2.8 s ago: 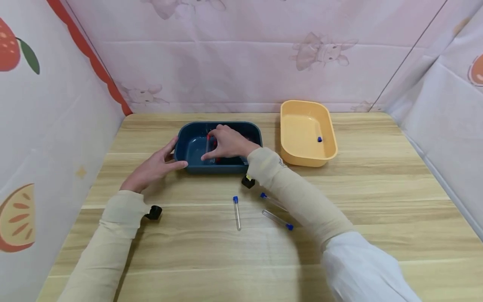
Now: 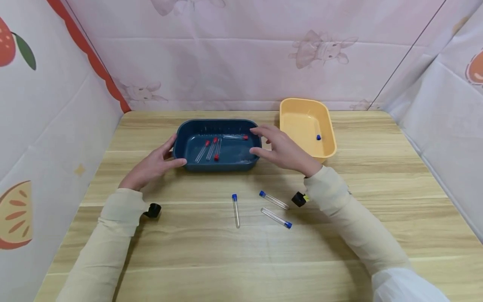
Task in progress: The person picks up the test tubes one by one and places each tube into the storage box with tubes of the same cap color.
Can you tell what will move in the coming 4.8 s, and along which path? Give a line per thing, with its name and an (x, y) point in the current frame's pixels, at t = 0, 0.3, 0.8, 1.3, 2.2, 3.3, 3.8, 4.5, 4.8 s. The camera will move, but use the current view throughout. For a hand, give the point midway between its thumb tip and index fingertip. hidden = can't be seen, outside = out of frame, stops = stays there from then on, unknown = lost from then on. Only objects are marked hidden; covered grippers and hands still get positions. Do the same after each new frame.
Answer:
yellow storage box: (308, 130) (308, 130) (308, 130) (308, 130) (308, 130) (306, 141) (312, 153) (316, 152) (316, 150)
right hand: (248, 141) (264, 139) (298, 135) (324, 136) (331, 145) (339, 147) (348, 143) (345, 134) (343, 131)

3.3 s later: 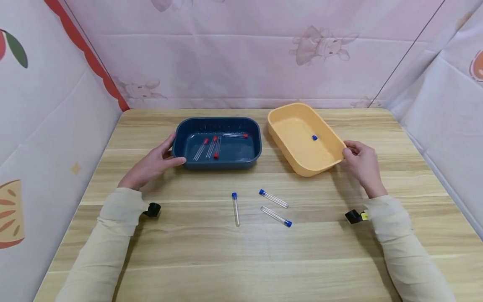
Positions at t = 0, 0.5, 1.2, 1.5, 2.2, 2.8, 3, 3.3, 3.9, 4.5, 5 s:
yellow storage box: (306, 139) (313, 151) (317, 150) (317, 149) (316, 147) (316, 147) (316, 147) (314, 145) (312, 139) stops
left hand: (177, 144) (177, 143) (177, 144) (177, 144) (178, 143) (178, 144) (179, 144) (179, 144) (178, 144) (173, 136) (206, 166)
right hand: (340, 145) (349, 141) (346, 132) (344, 129) (354, 133) (346, 155) (345, 156) (346, 152) (343, 143) stops

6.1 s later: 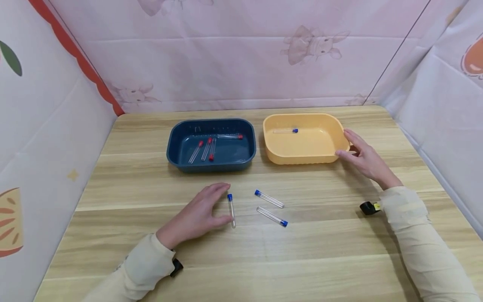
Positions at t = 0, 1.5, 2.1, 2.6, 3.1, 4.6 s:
blue-capped test tube: (232, 211) (232, 211) (234, 207) (247, 192) (265, 169) (302, 136)
left hand: (229, 201) (232, 210) (234, 207) (247, 193) (264, 169) (299, 137)

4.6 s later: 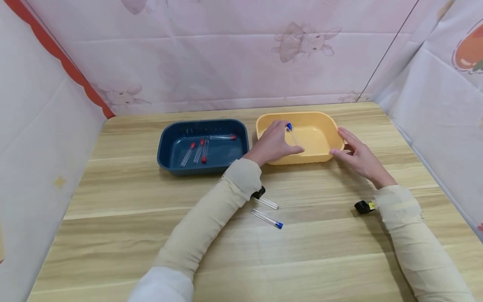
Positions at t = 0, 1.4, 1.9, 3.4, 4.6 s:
left hand: (292, 137) (295, 146) (297, 130) (272, 156) (250, 188)

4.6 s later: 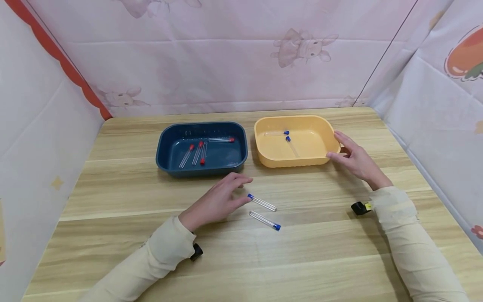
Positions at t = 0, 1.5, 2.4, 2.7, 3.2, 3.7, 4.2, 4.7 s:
blue-capped test tube: (262, 202) (262, 201) (257, 192) (258, 187) (264, 189) (264, 187) stops
left hand: (249, 189) (251, 197) (253, 195) (254, 191) (259, 188) stops

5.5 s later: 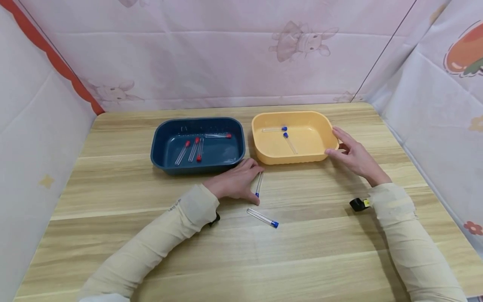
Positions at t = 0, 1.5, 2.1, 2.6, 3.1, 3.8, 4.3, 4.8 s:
blue-capped test tube: (260, 184) (284, 134) (285, 142) (284, 145) hidden hidden (288, 146) (288, 146)
left hand: (260, 185) (284, 135) (284, 142) (284, 147) (285, 147) (287, 141) (290, 134) (290, 145)

